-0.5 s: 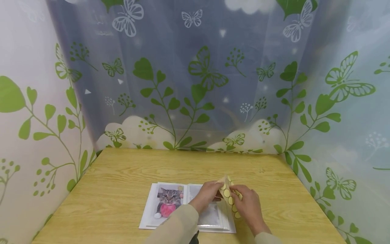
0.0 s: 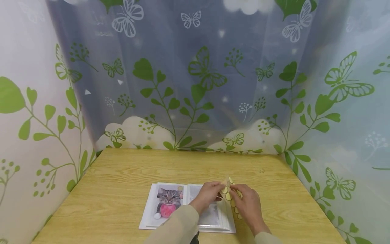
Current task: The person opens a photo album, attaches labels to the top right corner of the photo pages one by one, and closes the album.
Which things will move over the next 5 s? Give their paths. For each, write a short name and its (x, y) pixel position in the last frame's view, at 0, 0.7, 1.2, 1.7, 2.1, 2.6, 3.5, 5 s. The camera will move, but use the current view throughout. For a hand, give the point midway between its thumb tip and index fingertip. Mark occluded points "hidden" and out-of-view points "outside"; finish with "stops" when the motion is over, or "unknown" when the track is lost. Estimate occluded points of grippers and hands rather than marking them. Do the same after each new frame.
sheet of round yellow labels: (232, 197) (229, 191) (230, 191) (231, 189) (229, 194) (229, 194) (230, 194) (245, 205)
left hand: (225, 184) (227, 189) (228, 190) (228, 192) (227, 192) (226, 188) (226, 189) (232, 195)
right hand: (229, 185) (228, 185) (229, 186) (228, 187) (229, 187) (229, 187) (228, 188) (244, 186)

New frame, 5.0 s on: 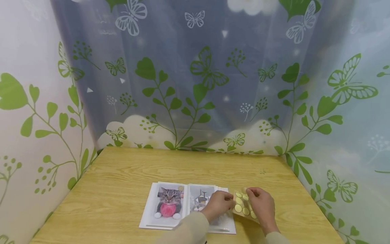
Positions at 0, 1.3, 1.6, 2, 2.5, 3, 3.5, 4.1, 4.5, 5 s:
sheet of round yellow labels: (245, 206) (258, 212) stops
round yellow label: (245, 190) (236, 193) (229, 192) (224, 191) (217, 187) (214, 186) (211, 189) stops
left hand: (232, 195) (204, 199) (200, 205) stops
right hand: (245, 187) (234, 189) (230, 188) (224, 186) (217, 183) (214, 181) (211, 184) (209, 188) (209, 189) (211, 192)

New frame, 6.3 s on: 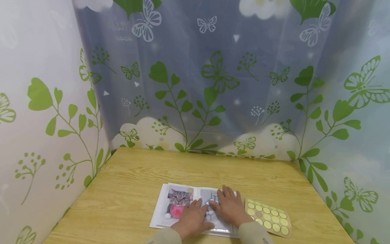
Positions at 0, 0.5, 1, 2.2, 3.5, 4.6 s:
right hand: (214, 191) (212, 193) (216, 196) (219, 193) (214, 193) (223, 198)

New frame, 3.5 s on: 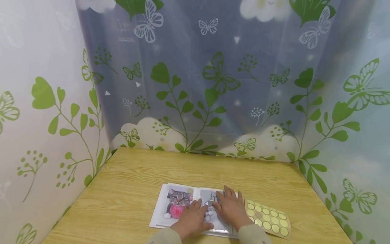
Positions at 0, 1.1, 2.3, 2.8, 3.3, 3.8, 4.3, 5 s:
round yellow label: (220, 194) (220, 194) (220, 194) (217, 191) (210, 181) hidden hidden hidden
left hand: (209, 210) (210, 212) (211, 217) (209, 215) (203, 208) (189, 200) (173, 201) (161, 207)
right hand: (214, 193) (223, 199) (227, 201) stops

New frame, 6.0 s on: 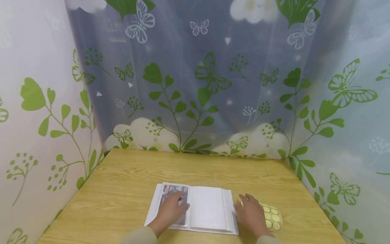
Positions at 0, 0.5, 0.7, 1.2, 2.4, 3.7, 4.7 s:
sheet of round yellow labels: (265, 215) (265, 215) (265, 215) (257, 212) (256, 205) (243, 191) (232, 194)
left hand: (188, 195) (208, 194) (215, 195) (231, 201) (235, 200) (230, 190) (228, 194)
right hand: (236, 195) (257, 196) (265, 199) (273, 206) (270, 199) (256, 191) (230, 195)

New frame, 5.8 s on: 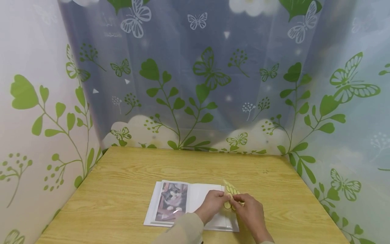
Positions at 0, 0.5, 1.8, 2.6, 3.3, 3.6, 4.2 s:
sheet of round yellow labels: (232, 194) (232, 196) (234, 199) (239, 203) (249, 208) stops
round yellow label: hidden hidden (237, 199) (246, 196) (236, 195) (231, 195) (224, 194)
left hand: (229, 194) (229, 194) (225, 196) (225, 194) (218, 193) (211, 193) (194, 193)
right hand: (230, 194) (233, 194) (237, 195) (247, 191) (237, 191) (233, 191) (225, 190)

